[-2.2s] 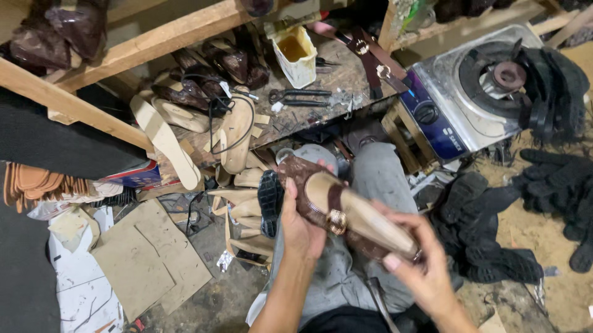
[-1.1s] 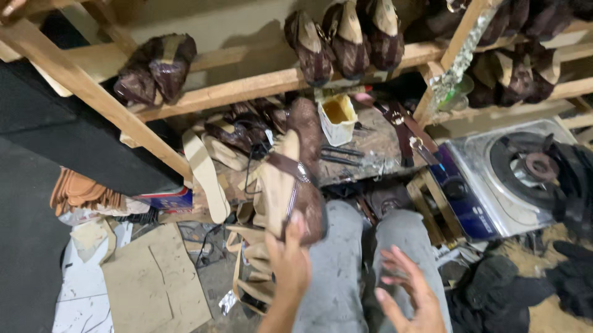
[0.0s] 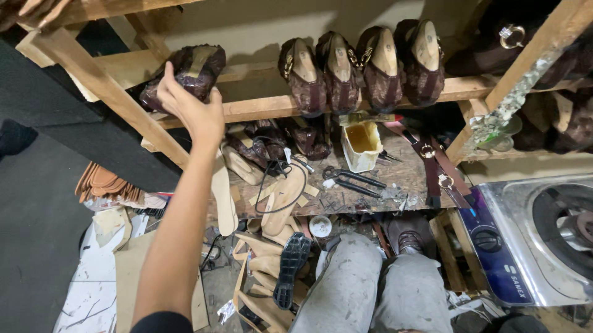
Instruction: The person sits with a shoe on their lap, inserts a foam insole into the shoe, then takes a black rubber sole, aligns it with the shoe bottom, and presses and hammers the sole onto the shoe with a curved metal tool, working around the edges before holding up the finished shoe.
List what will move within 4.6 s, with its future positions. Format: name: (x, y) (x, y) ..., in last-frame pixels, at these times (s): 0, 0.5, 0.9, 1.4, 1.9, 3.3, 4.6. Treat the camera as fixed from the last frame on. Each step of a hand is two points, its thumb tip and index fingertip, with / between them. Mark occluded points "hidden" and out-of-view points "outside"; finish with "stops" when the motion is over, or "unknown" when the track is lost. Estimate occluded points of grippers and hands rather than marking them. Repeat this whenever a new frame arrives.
brown buckled shoe on a last: (196, 72) (200, 67) (231, 102) (226, 135) (437, 325) outside outside
left hand: (214, 79)/(152, 38) (188, 55)/(151, 47) (185, 86)/(179, 83) (181, 175)/(199, 158) outside/(342, 288) (315, 282)/(390, 286) (359, 258)/(389, 292)
right hand: (383, 319)/(380, 297) (384, 320)/(379, 302) (397, 315)/(391, 305) (391, 315)/(390, 305) (411, 332)/(440, 282) outside outside

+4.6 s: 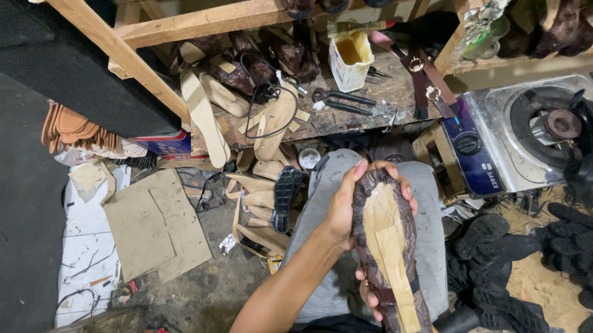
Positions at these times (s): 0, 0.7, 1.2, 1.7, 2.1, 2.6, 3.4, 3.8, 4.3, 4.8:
brown buckled shoe on a last: (387, 250) (372, 221) (376, 230) (369, 231) (368, 233) (368, 237) (367, 243) (368, 241) (381, 175) (369, 175)
curved metal tool: hidden (382, 318) (487, 218) (503, 233) (468, 225) (409, 214) (398, 206) (427, 197) (591, 191) (471, 165)
left hand: (363, 159)/(392, 183) (380, 204)/(374, 174) (390, 205)/(397, 182) (382, 205)/(387, 182) (382, 209)/(387, 185) (380, 207)/(385, 180) (382, 206)/(389, 178) (384, 204)/(390, 175) (400, 179)/(404, 136) (381, 171)/(379, 133)
right hand: (401, 250)/(353, 257) (437, 323)/(424, 305) (455, 249)/(453, 243) (445, 231)/(435, 234) (425, 218)/(424, 217) (398, 232)/(409, 226) (400, 226)/(409, 213) (411, 227)/(420, 215) (521, 241)/(520, 202) (439, 211)/(446, 181)

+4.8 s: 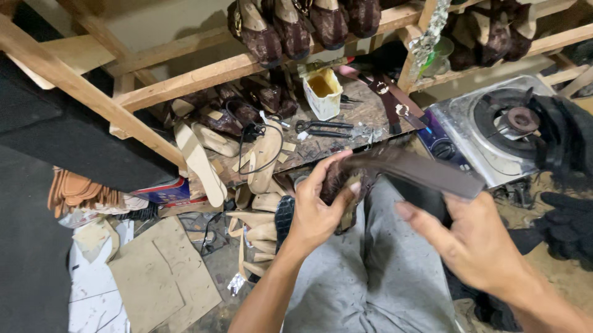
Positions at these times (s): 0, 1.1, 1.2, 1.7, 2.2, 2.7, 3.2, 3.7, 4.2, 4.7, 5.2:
brown buckled shoe on a last: (347, 192) (293, 172) (295, 171) (334, 185) (338, 199) (327, 199) (318, 199) (323, 226) (362, 187) (362, 210) (369, 230)
curved metal tool: (417, 168) (432, 299) (426, 327) outside outside outside outside outside outside hidden hidden
stack of beige insoles: (200, 164) (200, 164) (200, 164) (200, 164) (200, 164) (200, 164) (200, 164) (200, 164) (200, 164) (187, 153) (271, 204)
left hand: (356, 187)/(348, 154) (276, 158)/(269, 145) (283, 163)/(270, 149) (302, 168)/(304, 157) (306, 180)/(307, 170) (307, 189)/(303, 177) (314, 194)/(306, 181) (326, 208)/(323, 191) (323, 200)/(326, 198) (209, 167)/(182, 160) (285, 238)/(288, 222)
right hand: (404, 212)/(406, 185) (437, 296)/(432, 280) (444, 325)/(437, 317) (393, 266)/(403, 229) (362, 264)/(375, 215) (362, 258)/(369, 223) (353, 252)/(360, 224) (390, 249)/(359, 246) (418, 232)/(415, 212) (410, 241)/(413, 216) (364, 241)/(361, 223)

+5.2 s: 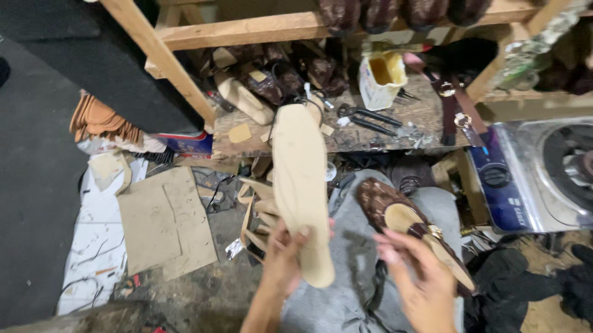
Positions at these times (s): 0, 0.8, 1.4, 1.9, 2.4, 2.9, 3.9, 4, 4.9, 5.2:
stack of beige insoles: (302, 190) (378, 198) (360, 202) (373, 201) (379, 198) (408, 200) (360, 209) (358, 211) (196, 20) (206, 14)
left hand: (310, 229)/(315, 212) (355, 242)/(353, 220) (343, 224)/(340, 205) (328, 219)/(337, 201) (335, 222)/(334, 198) (324, 214)/(346, 202) (343, 221)/(351, 200) (347, 225)/(350, 203) (191, 12)/(220, 12) (257, 123)/(246, 100)
right hand: (392, 255)/(393, 235) (406, 249)/(411, 241) (405, 275)/(407, 267) (402, 274)/(407, 265) (423, 269)/(430, 261) (426, 260)/(432, 254) (375, 270)/(380, 255) (365, 274)/(368, 255) (454, 257)/(456, 242) (480, 260)/(486, 245)

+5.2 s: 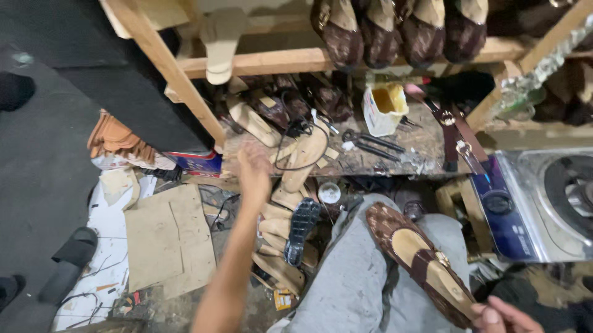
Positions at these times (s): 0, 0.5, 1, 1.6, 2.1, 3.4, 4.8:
brown buckled shoe on a last: (422, 262) (432, 259) (435, 280) (419, 280) (423, 258) (400, 279) (341, 223)
black rubber sole: hidden hidden hidden hidden hidden (590, 261) (477, 259)
left hand: (265, 146)/(256, 125) (360, 214)/(364, 206) (410, 251)/(411, 231) (398, 255)/(398, 232) (395, 268)/(404, 247) (385, 258)/(388, 244) (320, 186)/(320, 172)
right hand: (484, 289)/(490, 273) (446, 310)/(458, 286) (434, 317)/(404, 302) (422, 317)/(414, 301) outside outside/(588, 224) (513, 258)/(461, 235)

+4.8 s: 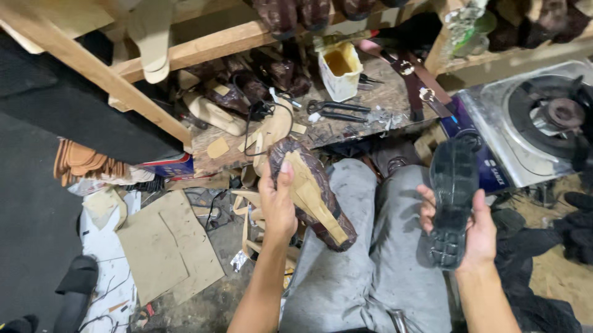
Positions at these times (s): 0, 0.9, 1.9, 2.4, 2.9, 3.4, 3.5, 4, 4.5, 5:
brown buckled shoe on a last: (311, 194) (384, 237) (378, 237) stops
black rubber sole: (452, 199) outside hidden hidden hidden hidden hidden hidden hidden hidden
stack of black rubber soles: (292, 212) (292, 212) (292, 212) (292, 213) (243, 233) (304, 202) (319, 204) (334, 204) (328, 219) (332, 218)
left hand: (286, 163)/(286, 150) (383, 213)/(388, 206) (304, 202)/(303, 194) (297, 204)/(280, 204) (237, 230)/(256, 214) (284, 205)/(307, 179) (296, 195)/(321, 178) (313, 197)/(335, 178) (313, 220)/(335, 207) (320, 217)/(340, 202)
right hand: (484, 190)/(434, 180) outside (451, 220)/(453, 216) (454, 224)/(456, 220) (448, 212)/(447, 209) (381, 256)/(376, 231) (375, 261)/(370, 234) (380, 265)/(380, 236) (397, 254)/(385, 220) (358, 270)/(367, 227)

